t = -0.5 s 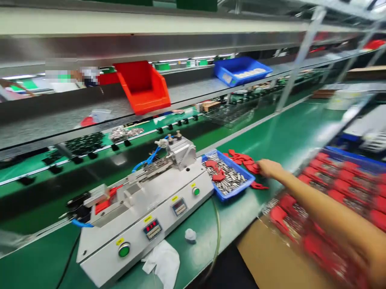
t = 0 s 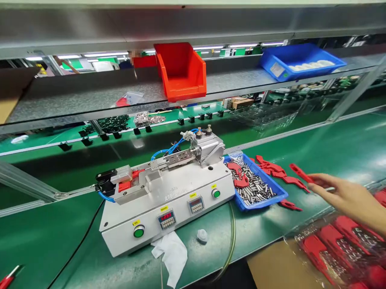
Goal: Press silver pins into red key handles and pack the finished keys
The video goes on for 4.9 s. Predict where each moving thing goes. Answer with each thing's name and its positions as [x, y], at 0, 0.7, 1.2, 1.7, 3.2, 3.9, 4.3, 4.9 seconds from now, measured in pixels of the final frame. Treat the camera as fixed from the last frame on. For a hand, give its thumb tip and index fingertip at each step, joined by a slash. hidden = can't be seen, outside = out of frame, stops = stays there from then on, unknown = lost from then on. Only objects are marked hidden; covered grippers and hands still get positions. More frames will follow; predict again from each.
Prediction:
red key handle: [300, 173] outside outside [163, 285] outside [143, 282] [140, 280] [143, 280]
white glue bottle: [202, 237] [202, 237] [204, 238] [219, 251] [205, 273] [201, 244] [200, 240] [200, 240]
right hand: [311, 165]/[311, 174] [209, 276]/[208, 281] [200, 242]/[199, 234] [207, 253]/[208, 243] [194, 269]/[197, 272] [203, 253]/[197, 234] [255, 205]/[251, 209] [246, 192]/[241, 191]

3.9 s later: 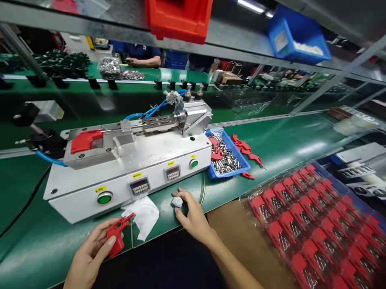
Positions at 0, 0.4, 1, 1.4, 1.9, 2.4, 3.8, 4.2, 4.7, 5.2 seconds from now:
red key handle: [86, 140] [86, 140] [86, 140] [86, 140] [86, 140] [86, 140] [141, 152] stops
red key handle: [116, 235] [113, 234] [117, 233] [118, 231] [121, 224] [119, 222] [114, 223] [89, 121] [93, 131] [78, 140]
silver pin: hidden hidden hidden [222, 157] [182, 136] [119, 121] hidden hidden hidden hidden
left hand: [116, 231]/[117, 221] [111, 228]/[114, 219] [116, 230]/[115, 216] [116, 229]/[117, 217] [116, 222]/[121, 209] [115, 222]/[121, 208] [120, 215]/[117, 209] [80, 128]/[84, 122] [88, 129]/[93, 130] [106, 195]/[116, 186]
right hand: [178, 209]/[174, 195] [229, 173]/[225, 176] [222, 162]/[218, 161] [220, 156]/[222, 159] [185, 133]/[186, 139] [121, 122]/[118, 122] [150, 145]/[144, 148] [168, 188]/[162, 186] [202, 180]/[199, 173] [196, 160]/[196, 155]

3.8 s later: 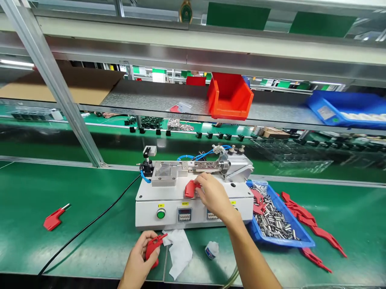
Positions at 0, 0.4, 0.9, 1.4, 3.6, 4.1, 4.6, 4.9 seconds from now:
red key handle: [153, 249] [168, 162] [166, 168] [159, 171] stops
red key handle: [328, 238] [328, 238] [328, 238] [328, 238] [323, 226] [196, 285] [160, 253] [170, 253]
white glue bottle: [212, 250] [212, 250] [212, 250] [212, 250] [212, 250] [212, 250] [199, 255] [206, 269]
left hand: [162, 241]/[157, 236] [164, 165]/[166, 162] [167, 166]/[166, 167] [161, 216]/[167, 212] [139, 266]/[143, 255] outside [163, 258]/[167, 251] [171, 260]/[175, 254]
right hand: [198, 185]/[194, 186] [211, 227]/[206, 223] [242, 233]/[238, 225] [235, 211]/[234, 206] [323, 229]/[325, 224] outside/[213, 264] [194, 258]/[195, 246] [202, 266]/[198, 263]

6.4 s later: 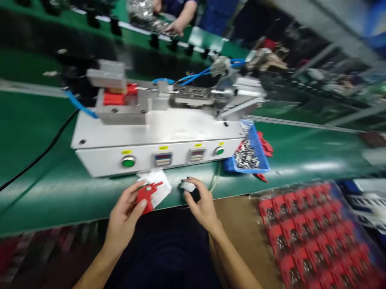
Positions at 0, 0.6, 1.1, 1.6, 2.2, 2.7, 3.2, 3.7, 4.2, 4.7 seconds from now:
red key handle: [116, 97] [116, 97] [116, 97] [116, 97] [123, 83] [167, 79] [192, 122] [190, 130] stops
red key handle: [147, 195] [141, 188] [134, 185] [123, 196] [97, 193] [124, 131] [137, 85] [121, 91] stops
silver pin: hidden hidden [258, 149] [156, 70] hidden hidden hidden hidden hidden hidden
left hand: [146, 196]/[143, 182] [143, 186]/[141, 174] [131, 185]/[135, 173] [128, 196]/[126, 185] [100, 193]/[99, 181] [123, 128]/[123, 119] [140, 94]/[133, 90] [133, 167]/[136, 161] [135, 184]/[134, 173] [137, 203]/[139, 194]
right hand: [187, 192]/[185, 182] [245, 159]/[241, 159] [252, 145]/[266, 145] [165, 67]/[157, 70] [143, 74]/[136, 77] [175, 74]/[170, 78] [202, 119]/[197, 116] [228, 151]/[227, 148] [256, 138]/[250, 140] [239, 156]/[242, 154]

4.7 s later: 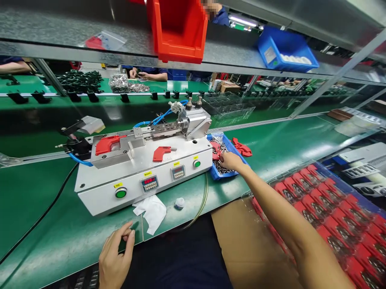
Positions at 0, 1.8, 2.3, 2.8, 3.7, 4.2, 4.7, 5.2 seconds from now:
red key handle: [161, 153] outside outside stops
red key handle: [217, 155] [216, 147] [185, 173] [86, 256] [111, 236] [107, 237] [108, 237] [113, 232]
white glue bottle: [179, 204] [179, 204] [179, 204] [179, 204] [161, 248] [158, 250] [157, 249] [172, 198]
left hand: [131, 231]/[132, 223] outside [58, 215]/[65, 201] [143, 232]/[144, 225] [140, 226]/[148, 223] [139, 228]/[147, 224] [138, 228]/[146, 225] [132, 223]/[138, 215]
right hand: [216, 163]/[219, 161] [218, 144]/[217, 148] unknown

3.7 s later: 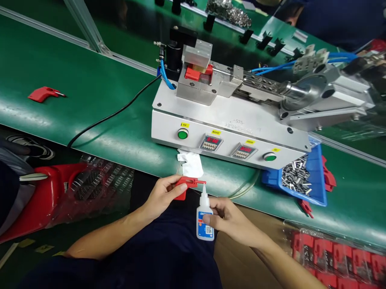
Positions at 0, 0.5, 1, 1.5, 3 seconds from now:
red key handle: [186, 185] [184, 186] [185, 186] [181, 181] [153, 168]
white glue bottle: [205, 218] [205, 220] [205, 219] [226, 179] [232, 183]
left hand: [190, 182]/[192, 182] [189, 184]/[192, 183] [189, 184]/[191, 183] [184, 175]/[186, 169] [154, 165]/[158, 156]
right hand: [199, 220]/[207, 223] [199, 218]/[204, 224] [200, 217]/[205, 224] [223, 180]/[219, 178] [240, 69]/[232, 72]

